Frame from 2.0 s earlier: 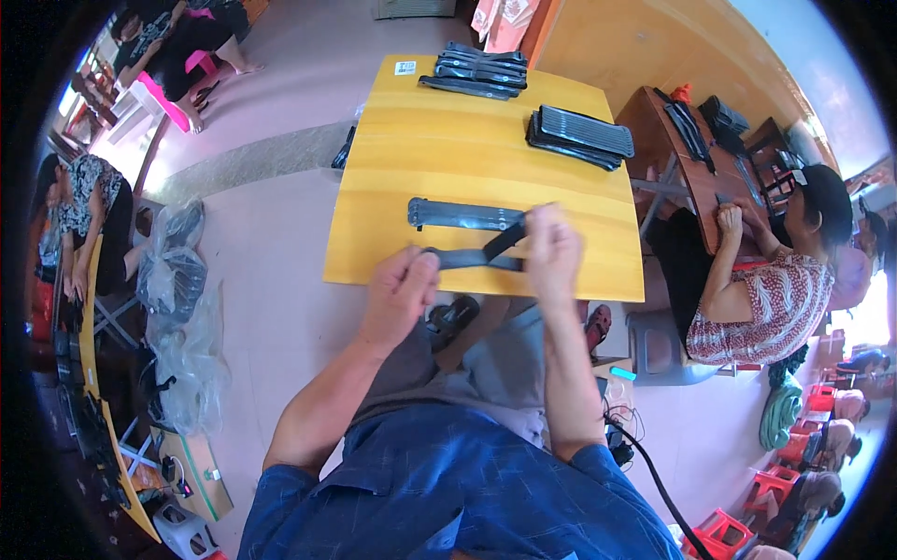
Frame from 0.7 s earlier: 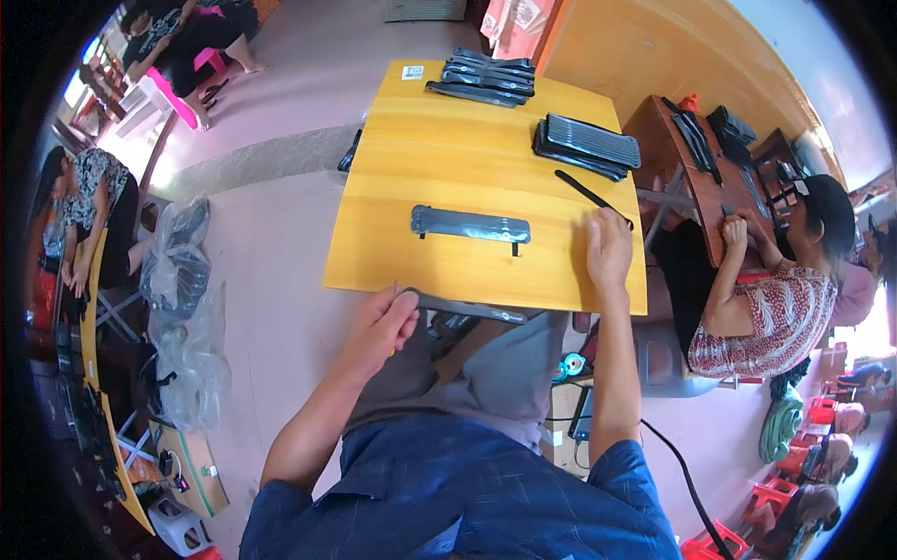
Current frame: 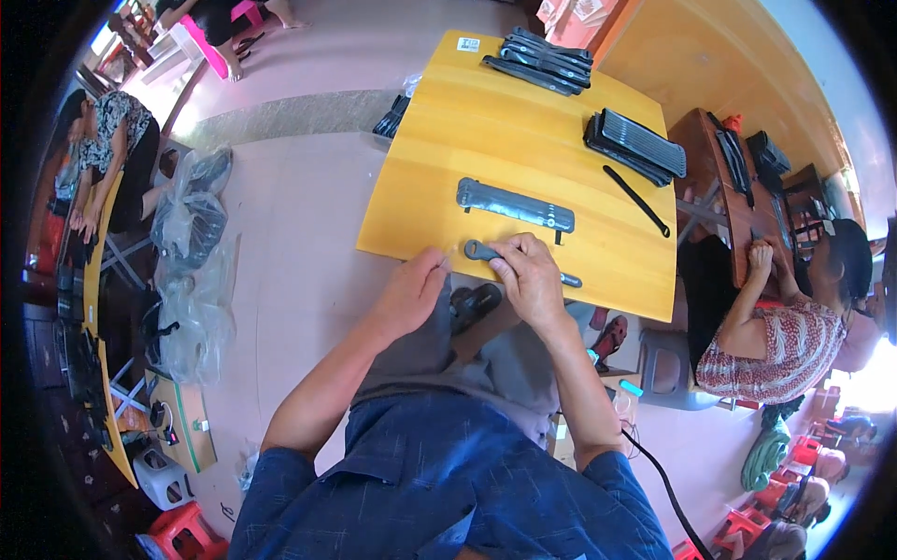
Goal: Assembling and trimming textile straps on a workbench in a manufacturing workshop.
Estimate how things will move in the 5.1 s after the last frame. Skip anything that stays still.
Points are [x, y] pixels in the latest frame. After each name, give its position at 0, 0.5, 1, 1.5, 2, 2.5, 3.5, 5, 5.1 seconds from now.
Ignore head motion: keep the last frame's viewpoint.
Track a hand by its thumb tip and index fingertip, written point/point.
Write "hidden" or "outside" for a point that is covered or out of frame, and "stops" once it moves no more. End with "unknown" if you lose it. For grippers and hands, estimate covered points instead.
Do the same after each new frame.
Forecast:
yellow-handled pick tool: [440, 297] [448, 277] hidden hidden hidden hidden hidden hidden hidden
left hand: [447, 267]/[447, 270] [448, 288]/[456, 268] [453, 284]/[458, 269] [457, 285]/[467, 266] [460, 284]/[471, 268] [456, 282]/[467, 264] [458, 283]/[471, 269] [467, 263]/[460, 247] [463, 262]/[459, 246]

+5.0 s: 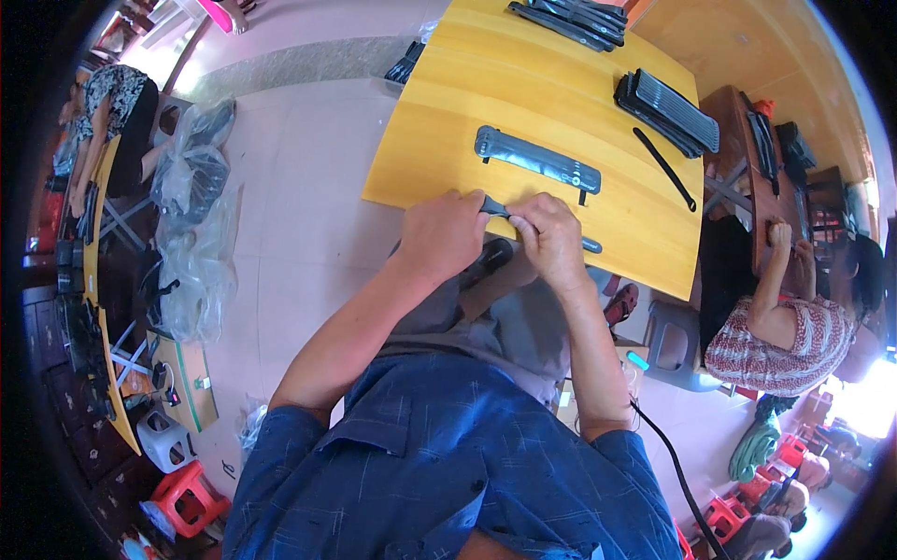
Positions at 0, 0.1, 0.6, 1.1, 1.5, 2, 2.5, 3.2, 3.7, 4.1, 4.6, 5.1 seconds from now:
gray film-backed strap stack: [530, 221] [528, 221] [529, 223] [529, 224] [531, 221] [532, 232] [507, 221] [529, 242] [492, 258] [485, 272] stops
black strap with eyelet: hidden hidden hidden hidden hidden hidden hidden [548, 224] [654, 258] [645, 258] [659, 208] [659, 193]
yellow-handled pick tool: hidden hidden hidden hidden hidden hidden [440, 217] [411, 243] [384, 268] hidden hidden hidden
left hand: [482, 218]/[475, 200] [478, 216]/[474, 199] [470, 219]/[471, 199] [461, 216]/[471, 197] [454, 214]/[463, 198] [460, 208]/[459, 203] [462, 211]/[443, 223] [522, 246]/[502, 265] [416, 251]/[415, 282] [431, 251]/[419, 284] [443, 254]/[428, 286] [442, 257]/[430, 286]
right hand: [513, 220]/[512, 213] [512, 220]/[512, 213] [513, 222]/[512, 216] [513, 224]/[511, 216] [507, 219]/[510, 214] [484, 208]/[492, 206] [494, 208]/[495, 209] [573, 206]/[565, 212] [696, 245]/[693, 244] [666, 253]/[688, 238] [661, 208]/[685, 212] [664, 193]/[688, 199]

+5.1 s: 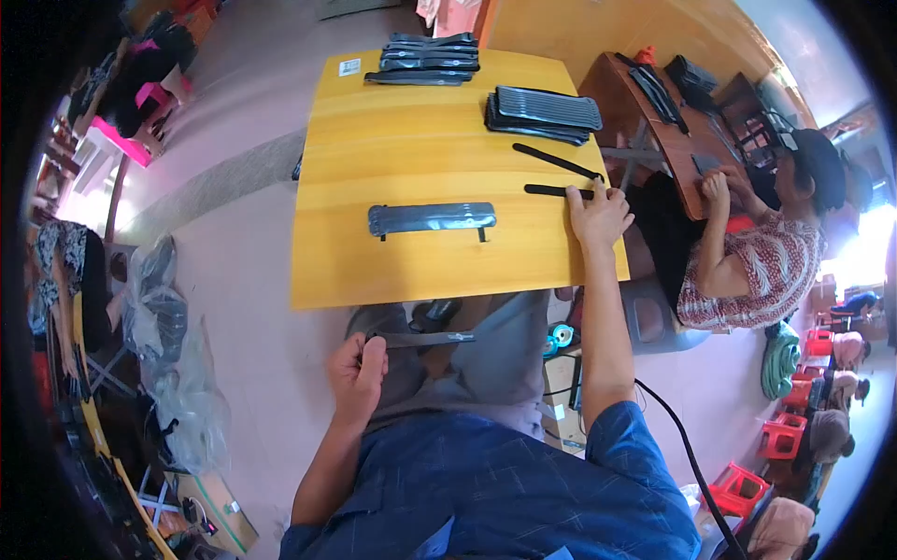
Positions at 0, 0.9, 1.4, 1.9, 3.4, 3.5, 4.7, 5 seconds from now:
gray film-backed strap stack: [416, 339] [443, 276] stops
left hand: [375, 338]/[375, 366] [379, 297]/[383, 305] [389, 315]/[389, 294] [395, 308]/[397, 291] [398, 306]/[401, 287] [397, 306]/[401, 287] [400, 291]/[387, 269] [391, 290]/[385, 269]
right hand: [571, 189]/[598, 183] [423, 284]/[415, 268] [425, 277]/[416, 265] [427, 273]/[421, 266] stops

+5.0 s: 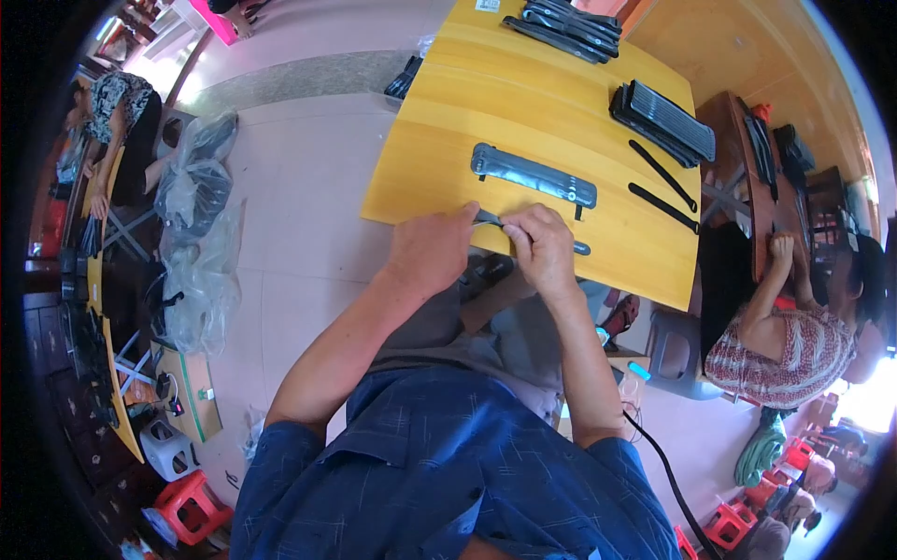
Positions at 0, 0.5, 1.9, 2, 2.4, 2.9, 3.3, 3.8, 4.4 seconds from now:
left hand: [469, 232]/[468, 210] [466, 232]/[462, 207] [449, 230]/[456, 217] [449, 230]/[456, 216] [448, 230]/[452, 219] [444, 225]/[441, 226] [446, 221]/[440, 223] stops
right hand: [507, 228]/[509, 223] [496, 225]/[499, 220] [504, 228]/[505, 226] [504, 228]/[505, 226] [489, 223]/[489, 212] [480, 223]/[480, 214] stops

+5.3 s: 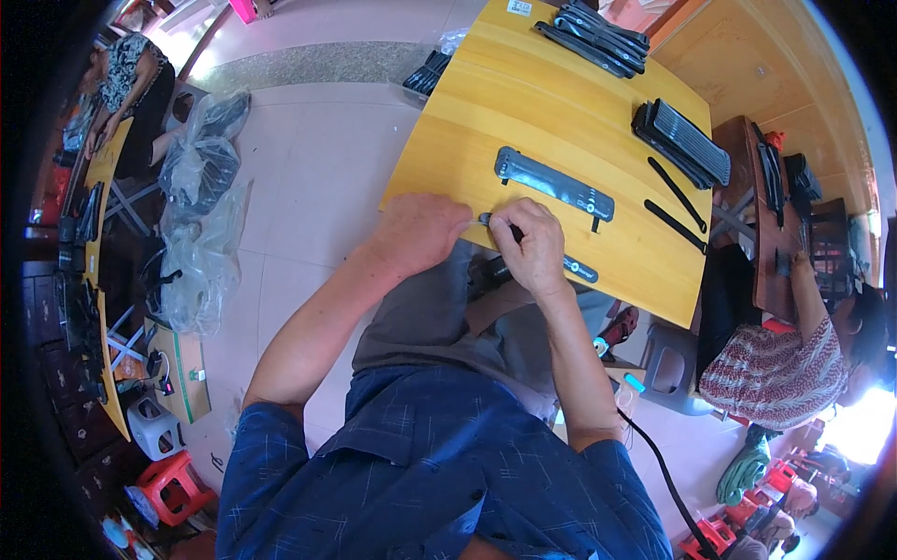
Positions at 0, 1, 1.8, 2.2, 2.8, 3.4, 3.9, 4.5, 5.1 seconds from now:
gray film-backed strap stack: [538, 248] [535, 252] [510, 286] [502, 301] [498, 316] [395, 202] [397, 231] [484, 279] [531, 246]
yellow-handled pick tool: hidden hidden hidden hidden hidden [330, 238] [321, 241] [408, 277] [470, 275]
left hand: [461, 227]/[452, 226] [457, 221]/[452, 224] [509, 251]/[486, 269] [501, 265]/[487, 279] [507, 288]/[502, 295] [297, 188]/[315, 215] [305, 197]/[316, 223] [419, 226]/[419, 253] [494, 221]/[497, 246]
right hand: [496, 221]/[499, 223] [488, 228]/[492, 224] [504, 245]/[504, 248] [513, 252]/[500, 258] [506, 263]/[501, 283] [720, 275]/[705, 275] [696, 281]/[708, 287] [663, 245]/[673, 244] [526, 252]/[527, 235]

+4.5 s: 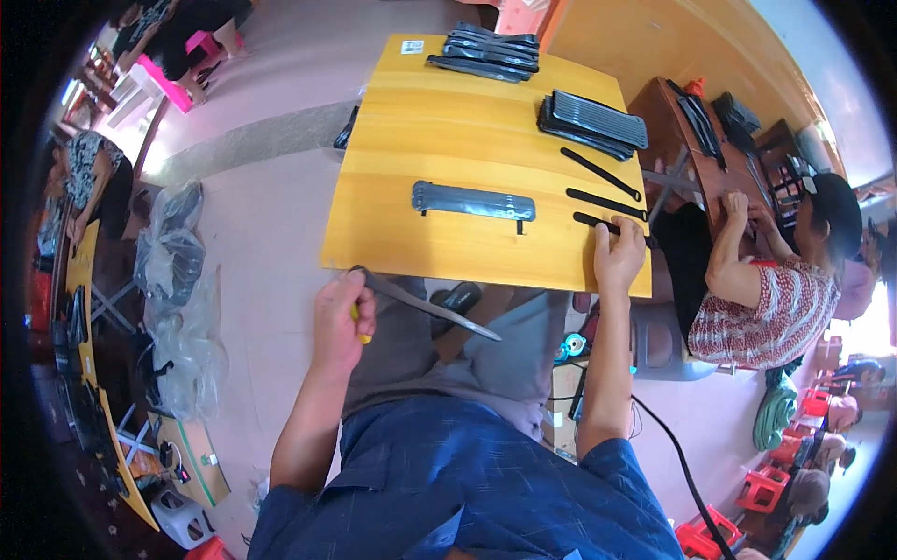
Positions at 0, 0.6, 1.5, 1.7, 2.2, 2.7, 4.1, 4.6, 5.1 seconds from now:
gray film-backed strap stack: [425, 305] [459, 264] [467, 259] [466, 261] [465, 260] [466, 259] [470, 263] [463, 260] [464, 257]
yellow-handled pick tool: [357, 319] [411, 304] hidden hidden hidden hidden [363, 233] [379, 246] [396, 261]
left hand: [355, 272]/[362, 296] [419, 251]/[429, 272] [412, 285]/[418, 270] [412, 283]/[417, 269] [413, 279]/[415, 269] [417, 268]/[405, 273] [357, 241]/[360, 231] [398, 271]/[403, 259] [392, 268]/[395, 263]
right hand: [602, 226]/[611, 223] [457, 271]/[454, 256] [448, 260]/[447, 252] [447, 262]/[446, 255] [447, 261]/[445, 255] [445, 263]/[445, 259] [443, 262]/[444, 257] [437, 256]/[435, 249] [438, 256]/[437, 251]

